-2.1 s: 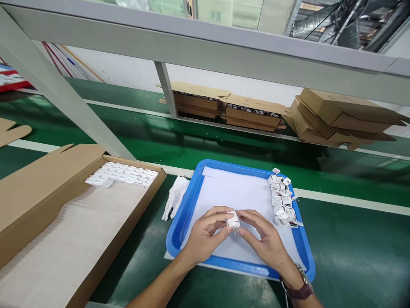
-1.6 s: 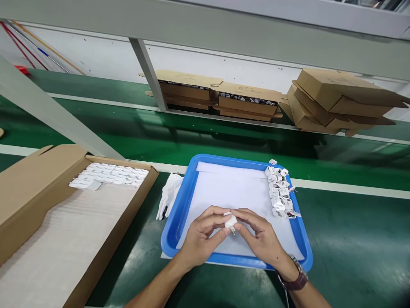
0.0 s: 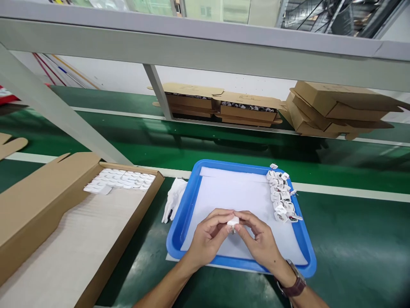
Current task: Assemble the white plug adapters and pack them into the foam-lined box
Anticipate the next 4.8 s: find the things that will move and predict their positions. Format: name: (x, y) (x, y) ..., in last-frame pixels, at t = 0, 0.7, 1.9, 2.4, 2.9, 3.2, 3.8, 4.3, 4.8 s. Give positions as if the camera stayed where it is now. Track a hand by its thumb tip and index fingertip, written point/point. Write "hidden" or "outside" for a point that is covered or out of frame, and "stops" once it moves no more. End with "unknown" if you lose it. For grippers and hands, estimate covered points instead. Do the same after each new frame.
white plug adapter: (233, 222) (233, 221) (98, 193) hidden hidden hidden hidden hidden hidden
white plug adapter: hidden hidden hidden hidden hidden hidden (250, 214) (245, 210) (241, 222)
left hand: (231, 227)/(237, 218) (231, 223)/(237, 215) (112, 190)/(107, 186) (116, 189)/(109, 183) (82, 172)/(88, 169) (247, 215)/(247, 215) (250, 210)/(254, 200) (244, 217)/(244, 212) (233, 221)/(244, 212)

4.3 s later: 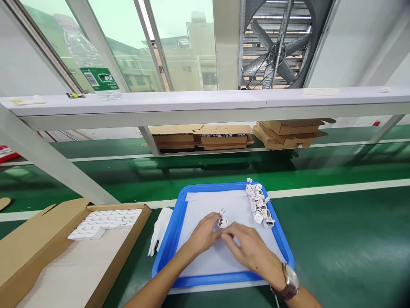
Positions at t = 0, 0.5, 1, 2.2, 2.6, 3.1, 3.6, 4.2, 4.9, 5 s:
white plug adapter: (223, 222) (217, 234) (213, 229) (213, 234) (211, 231) (212, 231) (215, 234) stops
left hand: (224, 230)/(225, 226) (213, 235)/(220, 224) (214, 233)/(218, 225) (209, 233)/(215, 229) (211, 231)/(215, 223) (212, 234)/(217, 223) (213, 238)/(219, 225) (214, 242)/(219, 227) stops
right hand: (225, 237)/(223, 239) (221, 234)/(219, 230) (225, 233)/(218, 229) (223, 243)/(211, 237) (224, 239)/(213, 228) (222, 240)/(212, 231) (221, 237)/(216, 226) (221, 237)/(216, 228) stops

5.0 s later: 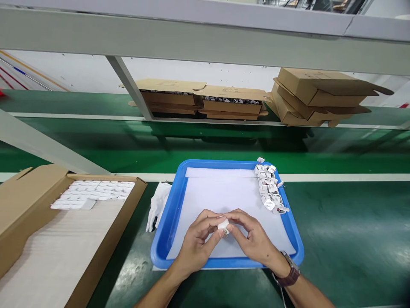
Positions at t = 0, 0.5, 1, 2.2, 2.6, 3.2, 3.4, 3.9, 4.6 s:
white plug adapter: (224, 225) (222, 223) (218, 219) (69, 208) hidden hidden hidden hidden hidden
white plug adapter: (269, 204) (269, 204) (269, 204) (269, 204) (269, 204) (269, 204) (266, 202) (220, 208) (219, 227)
left hand: (222, 231)/(228, 219) (221, 226)/(227, 216) (224, 226)/(224, 207) (95, 206)/(88, 201) (77, 199)/(67, 193) (272, 218)/(260, 207) (268, 206)/(262, 204) (219, 204)/(215, 182) (218, 228)/(226, 213)
right hand: (229, 226)/(221, 217) (225, 226)/(221, 215) (230, 219)/(226, 207) unknown

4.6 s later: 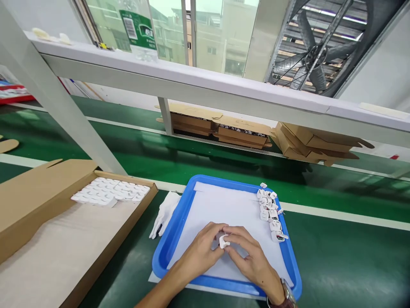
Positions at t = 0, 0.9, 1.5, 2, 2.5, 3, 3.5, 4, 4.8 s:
left hand: (222, 244)/(230, 230) (224, 233)/(225, 233) (223, 242)/(226, 228) (225, 244)/(228, 233) (225, 246)/(231, 233) (225, 245)/(230, 238) (227, 242)/(232, 234) (226, 240)/(231, 232) (229, 252)/(230, 233)
right hand: (229, 248)/(222, 240) (231, 253)/(223, 243) (235, 247)/(229, 240) (231, 250)/(229, 233) (233, 246)/(227, 231) (232, 245)/(227, 228) (232, 241)/(230, 225) (231, 244)/(228, 229) (232, 240)/(232, 225)

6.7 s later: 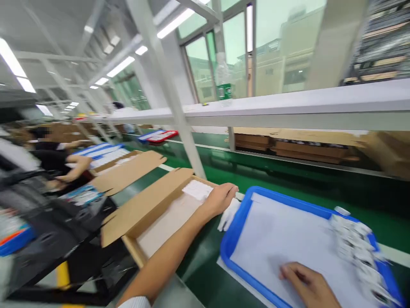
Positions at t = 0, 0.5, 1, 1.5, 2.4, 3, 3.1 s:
white plug adapter: hidden (354, 253) (303, 243) (285, 248) (282, 245) (284, 246) (285, 248)
left hand: (233, 190)/(237, 195) (351, 265)/(358, 256) (301, 233)/(304, 230) (290, 240)/(291, 248) (282, 243)/(289, 242) (285, 247)/(289, 243) (285, 248)/(289, 244)

